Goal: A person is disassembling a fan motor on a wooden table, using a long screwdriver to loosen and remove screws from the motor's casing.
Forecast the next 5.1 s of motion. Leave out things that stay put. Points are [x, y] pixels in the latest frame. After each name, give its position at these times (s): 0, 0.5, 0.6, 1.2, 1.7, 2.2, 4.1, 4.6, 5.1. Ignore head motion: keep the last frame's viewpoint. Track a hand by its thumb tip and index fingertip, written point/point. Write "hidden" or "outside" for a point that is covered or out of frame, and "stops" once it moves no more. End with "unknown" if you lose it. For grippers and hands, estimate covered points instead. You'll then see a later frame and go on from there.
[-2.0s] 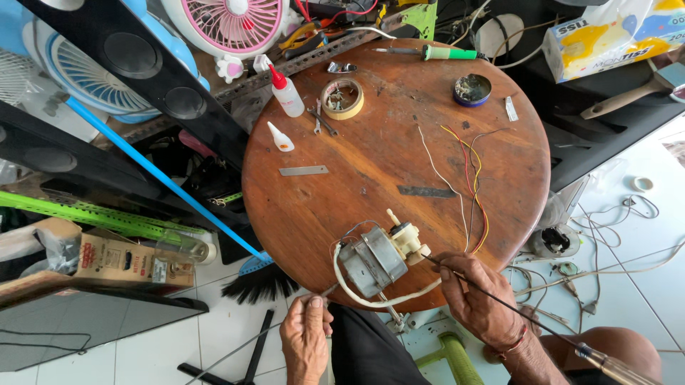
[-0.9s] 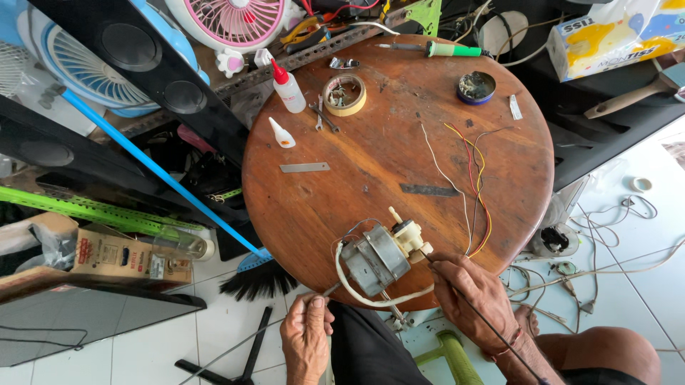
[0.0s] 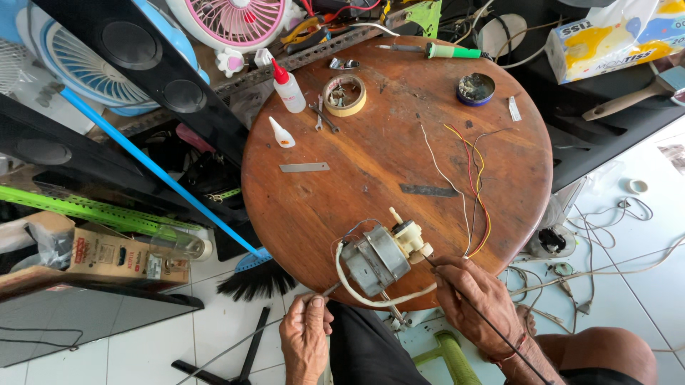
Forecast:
long screwdriver with clear handle: [503, 337] [490, 343] [483, 341] [539, 332] [555, 325] [567, 296] outside outside outside
grey fan motor with wires: [378, 258] [378, 258] [378, 259] [379, 259] [380, 260] [378, 260] [386, 273] stops
right hand: [441, 279]/[439, 270] [437, 279]/[432, 270] [434, 277]/[429, 268] [458, 272]/[452, 266] [449, 265]/[443, 260] [450, 267]/[445, 261] [494, 345]/[487, 333] outside outside

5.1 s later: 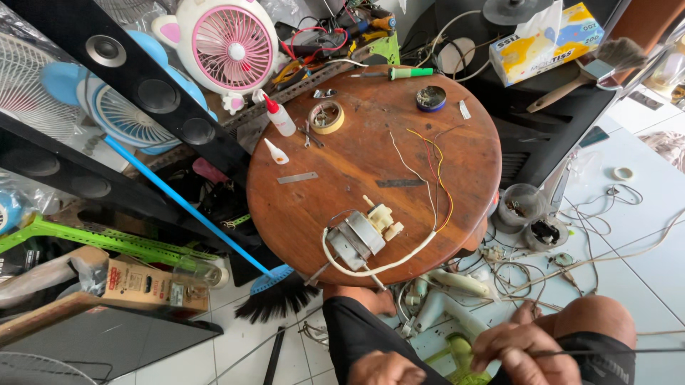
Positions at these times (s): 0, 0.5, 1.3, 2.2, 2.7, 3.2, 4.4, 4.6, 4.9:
long screwdriver with clear handle: [599, 352] [539, 296] [491, 263] [461, 310] [451, 307] [436, 308] stops
left hand: [412, 367]/[398, 371] [324, 284]/[315, 272] [317, 281]/[319, 277] [327, 287]/[324, 288] [321, 287]/[329, 291] [324, 288]/[326, 289] [327, 290]/[328, 296] stops
right hand: [506, 353]/[493, 353] [447, 259]/[440, 249] [419, 236]/[412, 230] [407, 262]/[404, 249] [406, 261]/[402, 249] [397, 256]/[393, 246] [398, 256]/[396, 249] [396, 256]/[393, 248] [401, 260]/[396, 251]

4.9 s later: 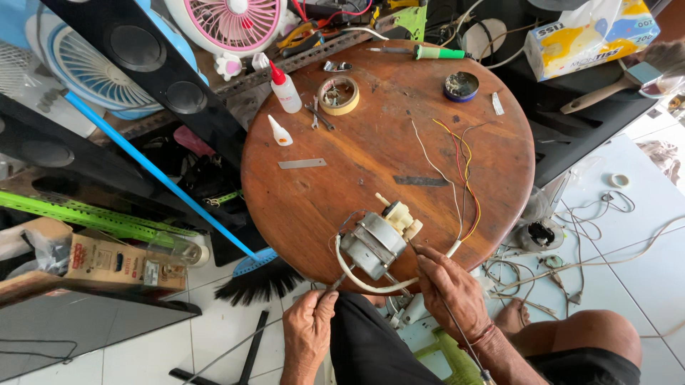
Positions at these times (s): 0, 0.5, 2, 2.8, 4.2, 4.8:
long screwdriver with clear handle: [459, 328] [457, 327] [474, 331] [471, 324] [461, 322] [457, 323]
left hand: [333, 294]/[332, 301] [333, 295]/[333, 299] [328, 287]/[332, 293] [338, 285]/[339, 285] stops

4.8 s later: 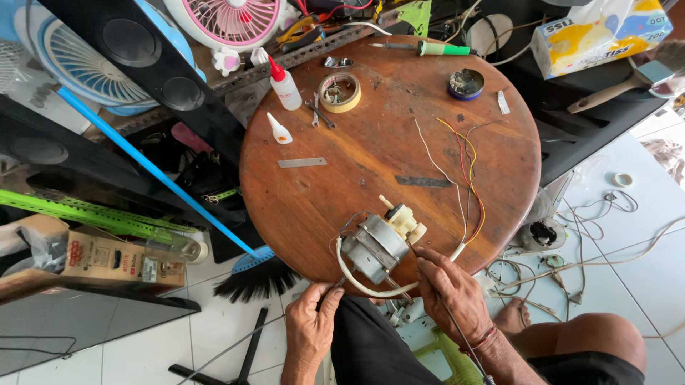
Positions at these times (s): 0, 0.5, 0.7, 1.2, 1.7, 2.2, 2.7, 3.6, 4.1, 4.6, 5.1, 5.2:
long screwdriver with clear handle: [459, 328] [451, 329] [456, 329] [475, 335] [485, 339] [475, 330] [467, 325] [463, 330] [455, 331] [466, 335] stops
left hand: [338, 289]/[339, 288] [337, 289]/[338, 290] [337, 290]/[338, 289] [333, 299]/[328, 293] [320, 293]/[328, 301] [332, 292]/[336, 297] [335, 291]/[338, 289] [335, 292]/[337, 289] [335, 293]/[336, 289] [327, 293]/[328, 292] [313, 286]/[317, 276] [310, 285]/[317, 274]
right hand: [422, 271]/[418, 263] [415, 268]/[412, 256] [420, 272]/[415, 264] [428, 277]/[429, 266] [434, 278]/[434, 270] [428, 270]/[427, 261] [424, 268]/[422, 259] [423, 272]/[419, 262] [415, 267]/[413, 255] [422, 275]/[421, 263] stops

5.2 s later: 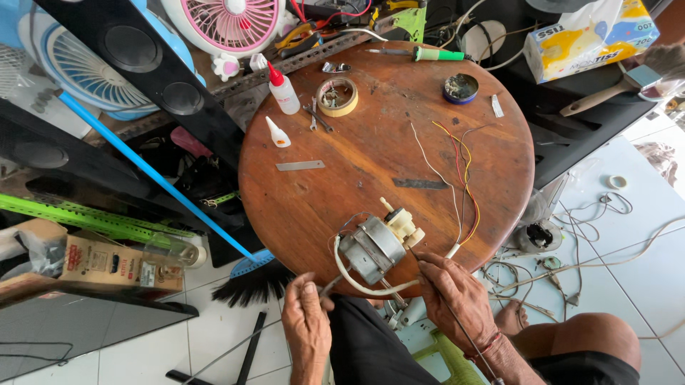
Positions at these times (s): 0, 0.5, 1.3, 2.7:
long screwdriver with clear handle: [468, 335] [462, 332] [455, 329] [504, 311]
left hand: [310, 286]/[317, 275] [328, 292]/[330, 285] [323, 287]/[329, 286] [317, 276]/[327, 301]
right hand: [422, 275]/[421, 265] [416, 268]/[414, 259] [415, 268]/[414, 260] [438, 260]/[435, 251]

